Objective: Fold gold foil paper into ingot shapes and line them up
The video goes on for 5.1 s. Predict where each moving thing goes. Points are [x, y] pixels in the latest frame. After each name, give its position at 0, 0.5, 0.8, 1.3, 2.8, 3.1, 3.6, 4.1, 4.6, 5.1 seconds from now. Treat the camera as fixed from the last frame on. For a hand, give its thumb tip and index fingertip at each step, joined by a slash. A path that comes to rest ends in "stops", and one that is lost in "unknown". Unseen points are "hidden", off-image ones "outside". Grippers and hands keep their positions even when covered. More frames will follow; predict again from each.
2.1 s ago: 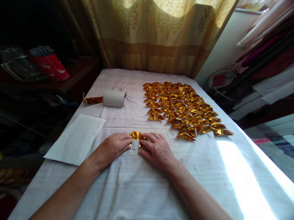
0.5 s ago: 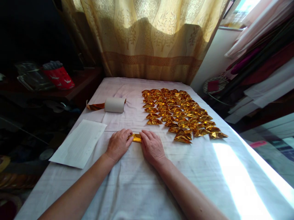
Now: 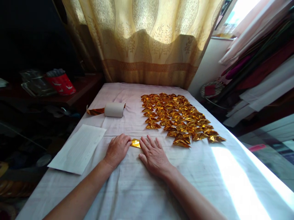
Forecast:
gold foil paper ingot: [136, 143] [138, 144] [138, 144] [141, 146] [142, 145] [142, 146] [141, 146] [142, 146] [152, 133] [153, 134]
white paper sheet: [78, 149] [78, 149] [78, 149] [78, 149] [78, 149] [78, 149] [78, 149] [78, 149] [78, 149] [87, 143]
left hand: [130, 142]/[130, 143] [135, 152]/[138, 141] [133, 153]/[137, 142] [135, 148]/[135, 146] [133, 147]/[134, 145] [133, 146]/[132, 147] [133, 146]/[133, 148] [136, 146]/[136, 147] [128, 143]/[129, 143] [100, 148]/[99, 143]
right hand: [139, 154]/[139, 142] [138, 154]/[139, 141] [140, 154]/[140, 141] [147, 150]/[146, 144] [151, 146]/[149, 144] [151, 145]/[149, 148] [151, 146]/[149, 150] [151, 146]/[150, 150] [162, 133]/[161, 132] [152, 144]/[149, 143]

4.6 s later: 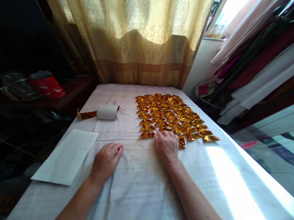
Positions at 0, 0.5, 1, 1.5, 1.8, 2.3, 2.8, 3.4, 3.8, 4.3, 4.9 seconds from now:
white paper sheet: [66, 156] [76, 151] [96, 176] [96, 176] [96, 176] [96, 176] [96, 176] [96, 176] [96, 176] [95, 174] [76, 160]
smartphone in brown case: hidden [63, 150] [73, 152] [71, 148] [78, 148] [78, 150] [86, 153] [100, 154] [76, 149] [55, 167] [55, 167]
left hand: [121, 148]/[122, 147] [92, 154]/[90, 149] [79, 156]/[69, 152] [75, 143]/[79, 140] [71, 142]/[89, 139] [68, 144]/[92, 139] [89, 146]/[97, 144] [101, 161]/[96, 147] [79, 154]/[69, 144] [91, 161]/[86, 164] [68, 147]/[64, 146]
right hand: [156, 135]/[156, 134] [146, 147]/[143, 147] [134, 159]/[129, 157] [135, 159]/[130, 159] [136, 159]/[131, 158] [136, 159]/[130, 158] [135, 159]/[130, 159] [135, 160]/[130, 160] [135, 159]/[129, 160] [135, 159]/[130, 160] [144, 147]/[140, 145]

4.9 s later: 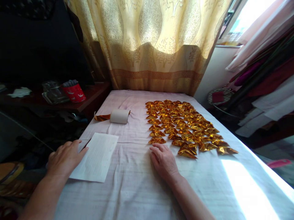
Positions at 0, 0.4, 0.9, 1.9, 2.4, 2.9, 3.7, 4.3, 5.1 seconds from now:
gold foil sheet with grey back: hidden hidden [120, 116] [142, 149] [148, 157] [148, 159] [147, 160] [147, 162] [145, 160]
left hand: [86, 145]/[82, 144] [117, 121]/[112, 112] [119, 117]/[119, 113] [137, 151]/[138, 143] [140, 183]/[147, 154] [143, 167]/[146, 166] [140, 155]/[142, 152] [138, 157]/[141, 158] [139, 156]/[138, 154]
right hand: [154, 152]/[150, 149] [154, 153]/[149, 152] [154, 149]/[149, 147] [154, 168]/[147, 148] [160, 165]/[151, 155] [157, 172]/[155, 166] [155, 156]/[154, 154] [155, 157]/[152, 153] [154, 156]/[151, 148]

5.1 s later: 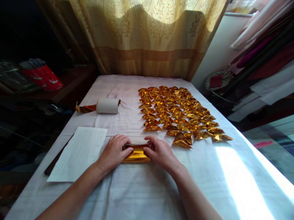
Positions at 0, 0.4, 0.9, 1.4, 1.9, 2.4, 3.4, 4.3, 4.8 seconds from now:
left hand: [131, 149]/[129, 148] [131, 145]/[129, 148] [128, 143]/[129, 145] [128, 143]/[128, 147] [128, 144]/[128, 146] [129, 144]/[128, 146] [128, 142]/[128, 145] [128, 142]/[129, 143] [131, 148]/[129, 146]
right hand: [147, 149]/[143, 140] [148, 147]/[145, 147] [147, 145]/[145, 146] [146, 145]/[144, 146] [147, 143]/[145, 147] [147, 144]/[144, 146] [148, 143]/[145, 145] stops

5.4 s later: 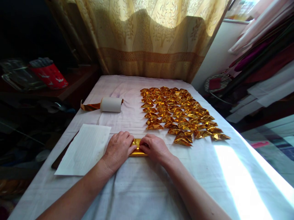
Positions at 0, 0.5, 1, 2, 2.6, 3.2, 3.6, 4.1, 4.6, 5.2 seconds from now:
gold foil sheet with grey back: [137, 147] [139, 148] [142, 148] [140, 148] [139, 148] [138, 147] [139, 148] [139, 147] [138, 143] [134, 137]
left hand: [134, 147]/[131, 143] [137, 151]/[133, 148] [139, 154]/[133, 147] [134, 155]/[134, 143] [128, 155]/[133, 141] [128, 154]/[133, 142] [127, 154]/[133, 144] [134, 174]/[139, 155] [130, 168]/[134, 151] [129, 141]/[132, 137]
right hand: [141, 146]/[141, 147] [143, 152]/[144, 153] [150, 155]/[150, 152] [149, 155]/[151, 153] [151, 154]/[151, 153] [134, 174]/[131, 152] [147, 172]/[141, 155] [147, 172]/[141, 155] [146, 164]/[140, 150] [135, 145]/[132, 136]

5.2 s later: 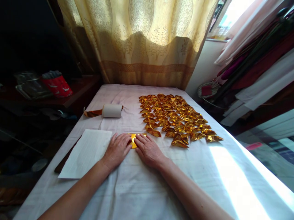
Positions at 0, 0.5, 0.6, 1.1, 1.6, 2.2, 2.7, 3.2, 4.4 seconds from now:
left hand: [129, 145]/[132, 141] [130, 145]/[133, 139] [129, 145]/[133, 139] [131, 146]/[134, 140] [132, 147]/[135, 139] [137, 163]/[142, 150] [133, 150]/[133, 149] [132, 147]/[132, 148] [130, 142]/[128, 147]
right hand: [135, 149]/[132, 140] [146, 139]/[143, 136] [146, 137]/[143, 135] [144, 143]/[140, 134] [141, 152]/[141, 138] [143, 152]/[143, 139] [144, 151]/[143, 140] [145, 147]/[146, 149] [147, 142]/[151, 146]

